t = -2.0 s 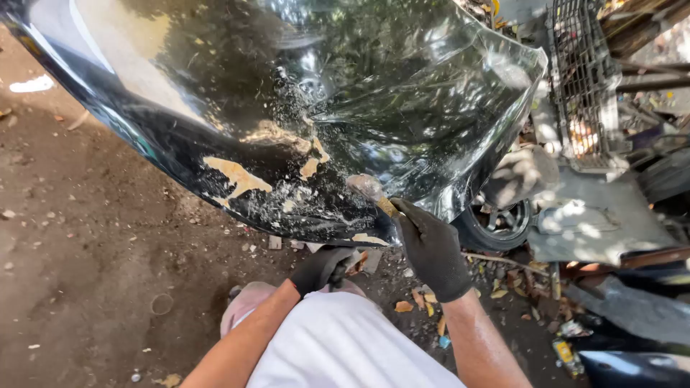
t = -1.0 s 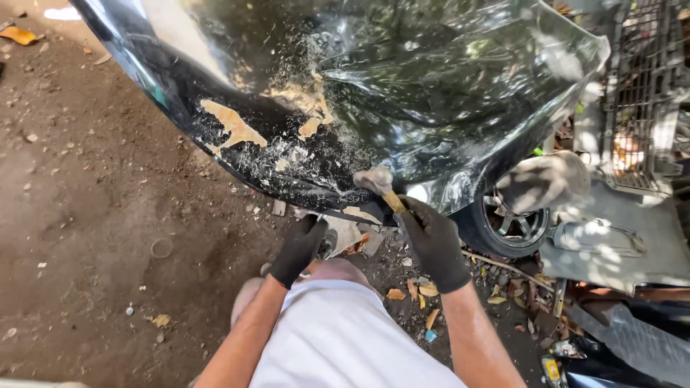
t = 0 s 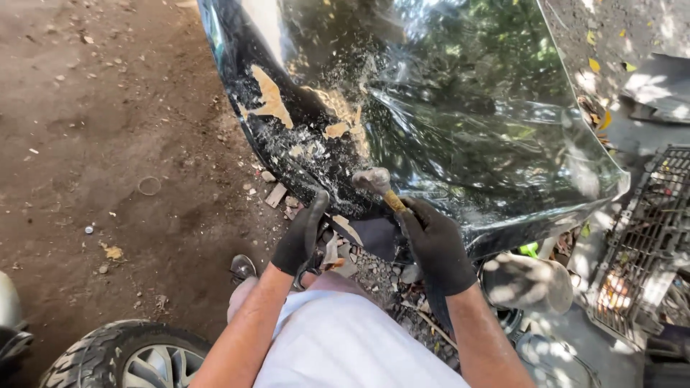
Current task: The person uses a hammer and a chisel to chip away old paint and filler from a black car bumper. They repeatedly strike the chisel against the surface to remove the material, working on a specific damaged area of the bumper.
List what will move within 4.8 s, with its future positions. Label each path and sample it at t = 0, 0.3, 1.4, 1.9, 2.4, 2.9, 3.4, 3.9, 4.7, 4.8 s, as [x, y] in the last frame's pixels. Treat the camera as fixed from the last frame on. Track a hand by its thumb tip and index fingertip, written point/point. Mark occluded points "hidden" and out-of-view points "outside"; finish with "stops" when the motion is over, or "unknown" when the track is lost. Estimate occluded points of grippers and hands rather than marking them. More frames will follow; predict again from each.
yellow-handled hammer: [392, 200] [393, 197] [387, 182] [360, 191] [355, 187] [357, 190] [379, 198] stops
thin metal chisel: [301, 272] [295, 268] [277, 257] [280, 258] [307, 279] [300, 279] [295, 276] [293, 273] [298, 271] [298, 263]
left hand: [321, 194]/[343, 208] [316, 191]/[329, 221] [318, 195]/[333, 213] [323, 190]/[339, 214] [315, 189]/[336, 216] [309, 188]/[336, 194] [297, 183]/[330, 199] [308, 186]/[336, 199] stops
right hand: [403, 215]/[404, 202] [403, 211]/[403, 188] [399, 199]/[400, 177] [372, 209]/[370, 188] [365, 206]/[364, 181] [370, 204]/[368, 184] [387, 215]/[388, 191] [392, 214]/[392, 195] [386, 213]/[386, 199] [394, 214]/[395, 197]

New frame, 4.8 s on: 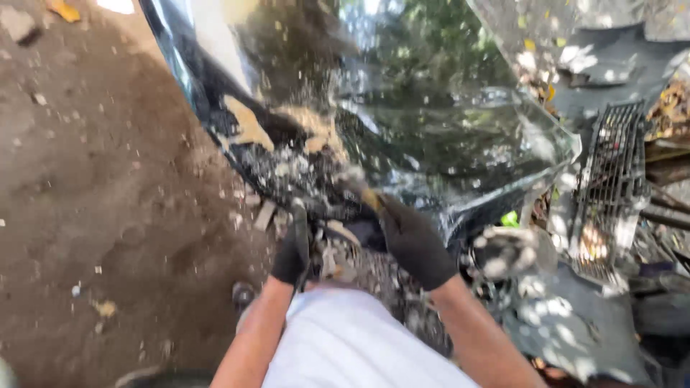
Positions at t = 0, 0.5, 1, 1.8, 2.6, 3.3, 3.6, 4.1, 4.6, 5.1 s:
yellow-handled hammer: [370, 198] [365, 210] [361, 198] [344, 201] [363, 186] [337, 191] [333, 194] [346, 194] [408, 196] [419, 209]
thin metal chisel: [302, 280] [301, 281] [291, 279] [291, 283] [299, 274] [296, 267] [298, 267] [298, 264] [292, 263] [291, 266]
left hand: [296, 204]/[325, 212] [303, 206]/[332, 227] [276, 198]/[317, 200] [273, 199]/[313, 197] [287, 200]/[319, 217] [265, 208]/[298, 220] [264, 213]/[304, 221] [274, 215]/[303, 222] [280, 200]/[302, 204] [301, 210]/[315, 214]
right hand: [385, 213]/[382, 196] [378, 223]/[374, 207] [372, 214]/[370, 190] [357, 213]/[354, 198] [372, 203]/[368, 187] [354, 202]/[345, 186] [350, 208]/[339, 186] [365, 207]/[356, 189] [413, 212]/[412, 200] [410, 217]/[427, 208]

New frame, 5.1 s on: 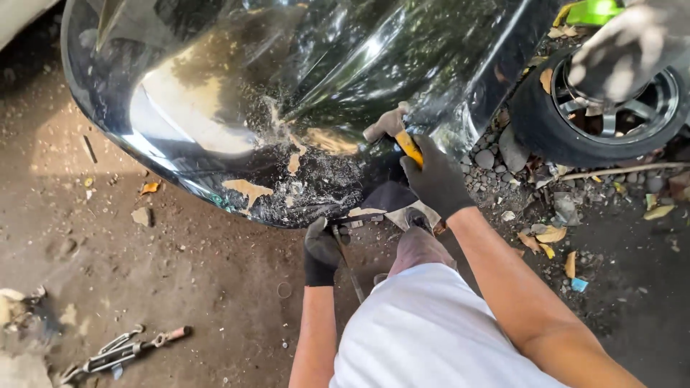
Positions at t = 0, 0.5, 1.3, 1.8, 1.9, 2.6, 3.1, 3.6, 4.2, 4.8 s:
yellow-handled hammer: [408, 145] [402, 142] [387, 151] [394, 144] [390, 143] [366, 169] [361, 195] [333, 204] [304, 222] [316, 212]
thin metal chisel: [348, 264] [352, 267] [363, 256] [352, 256] [346, 255] [347, 268] [335, 268] [341, 266] hidden hidden
left hand: [321, 218]/[335, 211] [345, 227]/[350, 232] [350, 231]/[355, 230] [344, 220]/[353, 215] [340, 211]/[352, 220] [350, 227]/[357, 235] [345, 241]/[352, 220] [353, 236]/[361, 221] [347, 236]/[354, 223] [354, 234]/[357, 221]
right hand: [404, 159]/[415, 137] [401, 155]/[409, 132] [388, 165]/[397, 140] [398, 160]/[399, 137] [391, 158]/[394, 135] [372, 181]/[373, 160] [362, 205]/[369, 190] [332, 213]/[337, 198] [310, 233]/[305, 212] [322, 224]/[321, 206]

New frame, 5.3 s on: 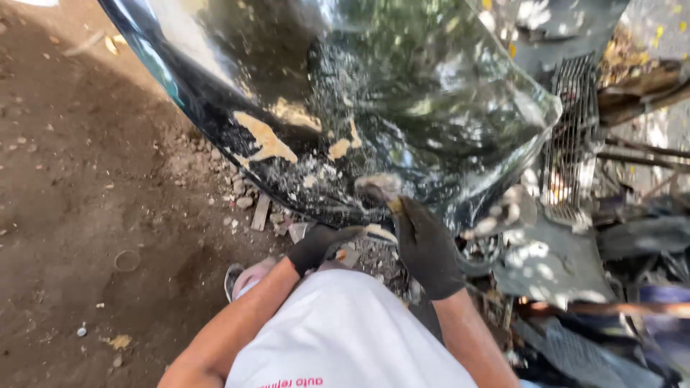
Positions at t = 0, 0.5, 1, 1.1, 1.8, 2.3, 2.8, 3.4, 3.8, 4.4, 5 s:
yellow-handled hammer: [395, 205] [406, 203] [389, 198] [390, 196] [396, 200] [394, 197] [394, 227] [375, 229] [380, 233] [395, 220] [387, 211]
left hand: [359, 239]/[358, 222] [350, 229]/[357, 225] [344, 229]/[346, 233] [343, 234]/[354, 217] [350, 235]/[354, 226] [350, 228]/[349, 234] [350, 236]/[354, 219] [354, 239]/[356, 221] [352, 226]/[353, 219] [339, 221]/[343, 219] [340, 219]/[343, 227]
right hand: [400, 214]/[400, 197] [414, 210]/[414, 196] [396, 208]/[397, 192] [395, 204]/[396, 188] [399, 210]/[396, 191] [402, 206]/[402, 190] [393, 236]/[395, 213] [378, 239]/[378, 226] [379, 241]/[383, 225] [398, 230]/[404, 212] [390, 221]/[393, 202]

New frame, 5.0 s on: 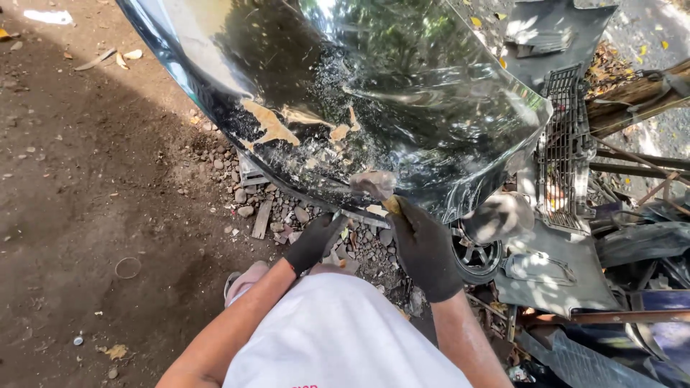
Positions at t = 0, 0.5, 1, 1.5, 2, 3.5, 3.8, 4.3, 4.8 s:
yellow-handled hammer: [390, 205] [391, 209] [397, 214] [380, 216] [369, 217] [398, 212] [407, 219] [392, 222] [393, 223]
left hand: [341, 217]/[343, 226] [350, 234]/[355, 227] [354, 237]/[357, 223] [348, 237]/[352, 220] [344, 236]/[346, 228] [353, 244]/[348, 212] [352, 247]/[351, 209] [350, 251]/[352, 224] [351, 253]/[349, 235]
right hand: [393, 214]/[397, 197] [393, 220]/[396, 198] [393, 224]/[397, 206] [380, 227]/[383, 207] [371, 227]/[373, 205] [408, 227]/[407, 209] [418, 233]/[415, 215] [398, 235]/[397, 224] [403, 238]/[402, 222]

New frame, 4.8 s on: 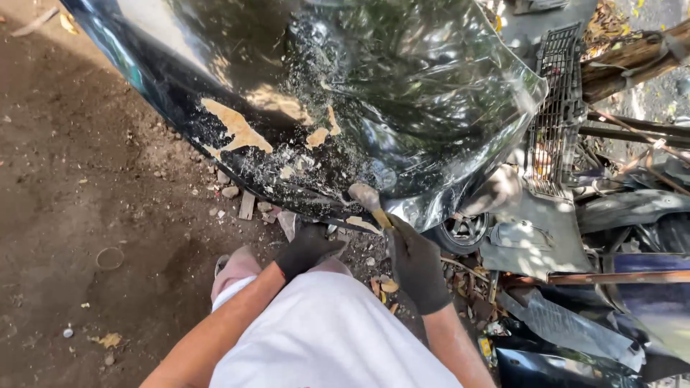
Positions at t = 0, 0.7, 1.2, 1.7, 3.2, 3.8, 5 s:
yellow-handled hammer: [381, 217] [383, 204] [379, 202] [377, 202] [364, 211] [365, 201] [370, 198]
left hand: [342, 245]/[338, 227] [339, 242]/[334, 239] [331, 246]/[334, 242] [333, 250]/[331, 242] [324, 240]/[326, 236] [321, 242]/[321, 239] [321, 241]/[314, 226]
right hand: [392, 232]/[390, 215] [396, 219]/[394, 198] [393, 218]/[388, 199] [389, 214]/[389, 201] [373, 219]/[370, 202] [377, 211]/[374, 192] [385, 211]/[380, 194]

